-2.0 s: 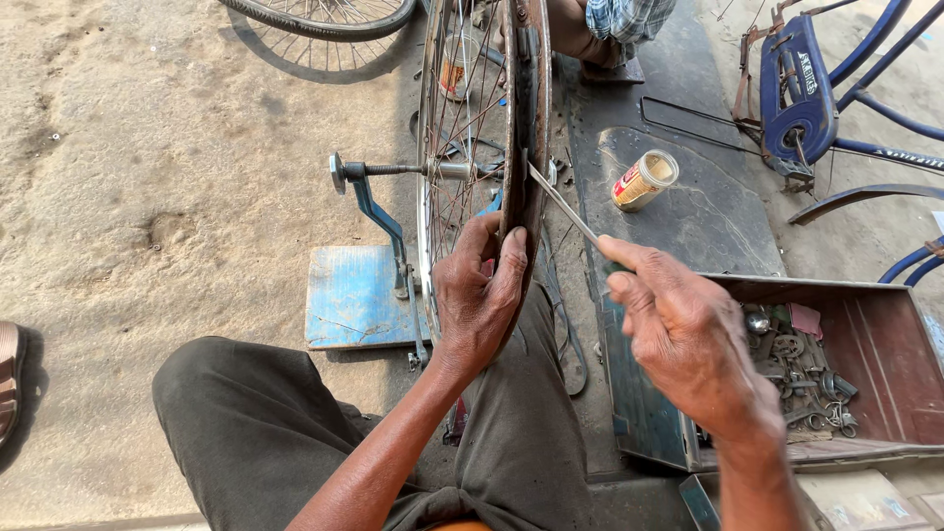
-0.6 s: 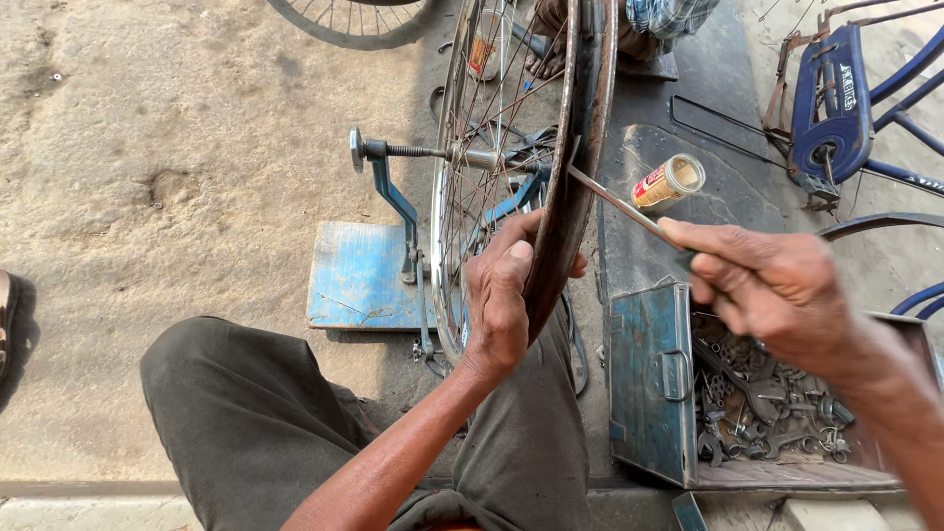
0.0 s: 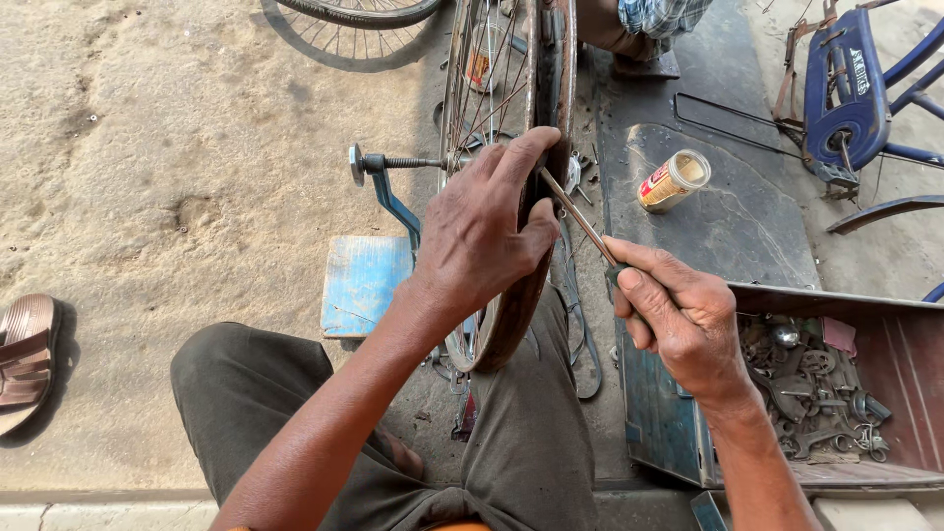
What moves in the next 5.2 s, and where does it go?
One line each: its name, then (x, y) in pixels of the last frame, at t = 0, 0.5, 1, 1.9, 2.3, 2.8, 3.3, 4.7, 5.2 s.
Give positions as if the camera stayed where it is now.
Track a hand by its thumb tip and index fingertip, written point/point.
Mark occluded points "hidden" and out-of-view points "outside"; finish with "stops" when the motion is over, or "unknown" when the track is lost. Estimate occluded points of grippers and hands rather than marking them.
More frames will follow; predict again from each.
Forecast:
green-handled screwdriver: (597, 242) (815, 187) (630, 313) (602, 346) (547, 405) (548, 335) (560, 358) (605, 326) (598, 369)
rusty tireless bicycle wheel: (510, 165) (511, 195) (518, 186) (506, 185) (506, 184) (508, 185) (509, 171) (507, 178) (506, 180)
left hand: (544, 207)/(541, 123) (539, 145)/(532, 136) (586, 149)/(571, 133) (517, 208)/(510, 172) (515, 204)/(512, 231) (516, 154)/(541, 136) (519, 117)/(552, 160) (507, 211)/(549, 226) (511, 229)/(544, 236)
right hand: (627, 280)/(610, 246) (792, 254)/(759, 224) (646, 336)/(635, 308) (620, 411)/(626, 364) (555, 454)/(559, 412) (542, 396)/(557, 361) (562, 409)/(573, 373) (611, 385)/(623, 345) (602, 416)/(626, 373)

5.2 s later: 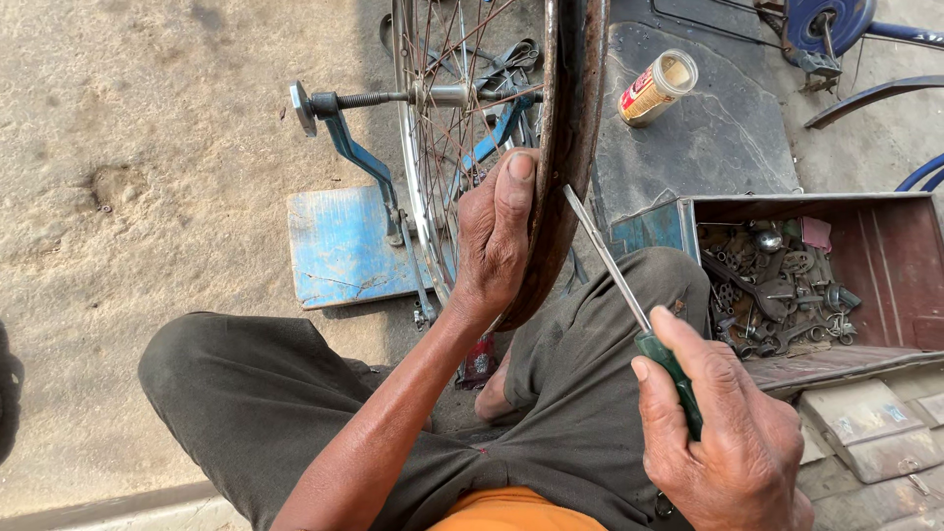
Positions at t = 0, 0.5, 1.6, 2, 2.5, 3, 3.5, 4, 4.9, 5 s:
green-handled screwdriver: (637, 311) (614, 344) (589, 327) (558, 290) (582, 143) (574, 278) (587, 289) (575, 213) (567, 234) (572, 187)
rusty tireless bicycle wheel: (504, 103) (504, 106) (503, 111) (496, 112) (497, 97) (494, 107) (493, 104) (487, 110) (492, 74) (492, 78)
left hand: (519, 163)/(552, 167) (572, 257)/(564, 210) (532, 231)/(550, 191) outside outside outside outside outside outside outside
right hand: (644, 359)/(674, 314) (617, 413)/(634, 360) (610, 374)/(606, 327) (558, 353)/(565, 303) (586, 233)/(594, 179) (578, 352)/(586, 302) (593, 335)/(599, 275) (580, 308)/(591, 252) (574, 301)/(586, 246) (575, 287)/(590, 226)

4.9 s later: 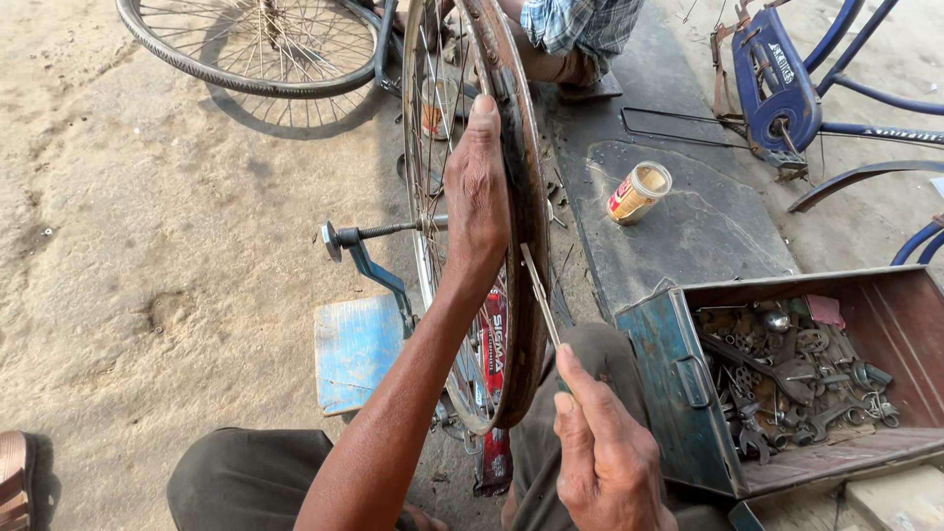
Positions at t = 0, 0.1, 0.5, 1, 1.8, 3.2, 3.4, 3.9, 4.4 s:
green-handled screwdriver: (555, 336) (552, 297) (562, 336) (560, 310) (572, 272) (476, 227) (459, 244) (600, 246) (592, 342)
left hand: (477, 113)/(517, 124) (479, 111)/(520, 138) (479, 117)/(525, 140) (472, 116)/(507, 120) (477, 89)/(504, 87) (472, 78)/(518, 102) (471, 81)/(514, 100) (495, 113)/(489, 67) (498, 121)/(488, 73)
right hand: (568, 398)/(572, 346) (565, 384)/(571, 330) (574, 385)/(574, 329) (580, 389)/(571, 333) (585, 335)/(592, 283) (529, 233)/(501, 130) (547, 221)/(499, 133) (634, 303)/(622, 243) (603, 386)/(613, 344)

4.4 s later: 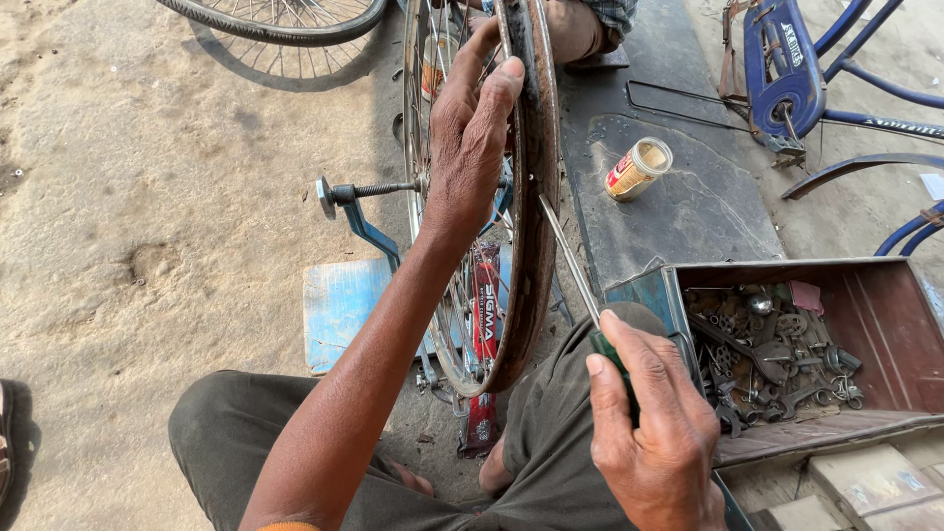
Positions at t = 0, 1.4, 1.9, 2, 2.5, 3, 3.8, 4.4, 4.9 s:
green-handled screwdriver: (592, 310) (567, 337) (614, 297) (621, 291) (625, 246) (623, 227) (609, 217) (653, 186) (619, 175)
left hand: (511, 76)/(502, 23) (521, 83)/(520, 98) outside (394, 72)/(393, 35) (572, 231)/(523, 174) (559, 251)/(515, 191) (553, 256)/(510, 204) (556, 263)/(516, 208) (554, 265)/(514, 214)
right hand: (599, 353)/(613, 312) (577, 384)/(589, 347) (617, 363)/(634, 317) (634, 352)/(656, 303) (655, 317)/(654, 266) (645, 257)/(639, 215) (625, 246)/(621, 204) (683, 222)/(655, 177) (712, 232)/(662, 175)

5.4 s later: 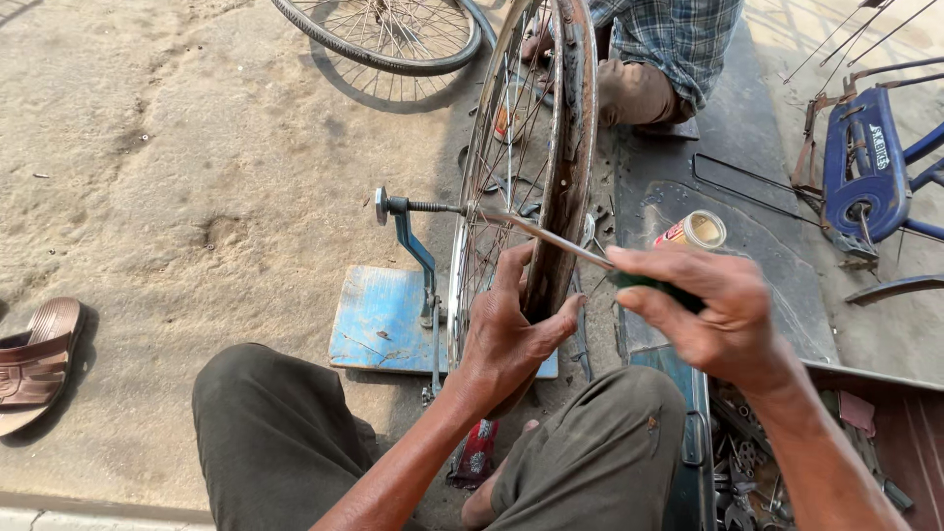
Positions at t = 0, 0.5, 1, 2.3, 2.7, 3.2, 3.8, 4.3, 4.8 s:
green-handled screwdriver: (597, 260) (667, 275) (677, 267) (665, 272) (673, 267) (632, 324) (657, 275) (649, 279) (571, 164)
left hand: (576, 304)/(540, 250) (578, 309)/(548, 242) (589, 286)/(549, 233) (568, 329)/(540, 263) (569, 318)/(544, 295) (572, 324)/(543, 297) (573, 327)/(550, 302) (567, 337)/(544, 313) (568, 327)/(546, 305)
right hand: (632, 299)/(626, 261) (766, 359)/(719, 282) (708, 318)/(699, 270) (681, 301)/(667, 253) (745, 349)/(691, 272) (646, 355)/(643, 304) (728, 369)/(689, 297) (665, 309)/(671, 284) (602, 210)/(605, 144)

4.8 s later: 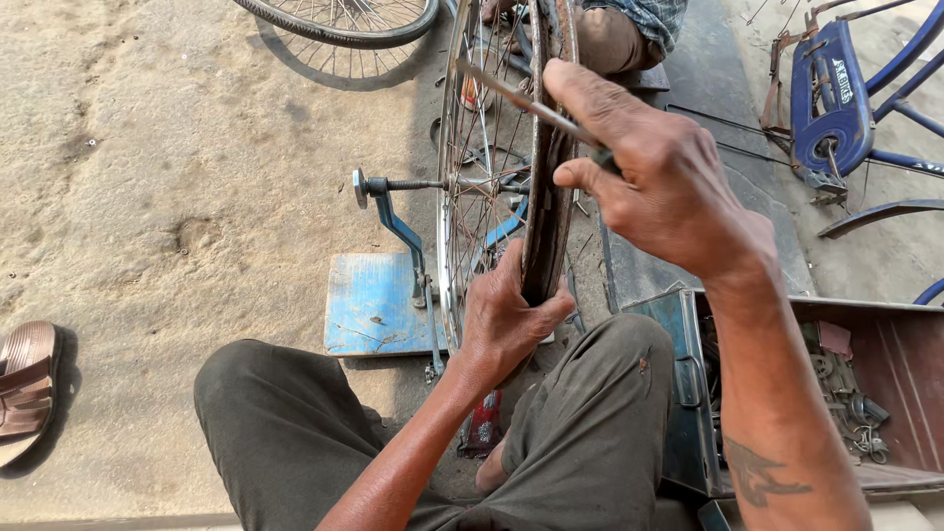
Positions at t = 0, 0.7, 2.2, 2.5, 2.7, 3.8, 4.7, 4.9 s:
green-handled screwdriver: (558, 121) (744, 330) (613, 350) (610, 337) (653, 322) (635, 256) (611, 273) (590, 261)
left hand: (565, 288)/(541, 269) (584, 251)/(555, 219) (523, 230)/(529, 277) (527, 234)/(533, 281) (522, 249)/(533, 292) (508, 225)/(508, 275) (510, 224)/(513, 273) (514, 211)/(519, 259)
right hand: (592, 166)/(591, 97) (668, 335)/(676, 323) (621, 414)/(629, 364) (613, 394)/(623, 347) (682, 382)/(670, 319) (652, 292)/(636, 243) (630, 344)/(631, 289) (593, 305)/(607, 259)

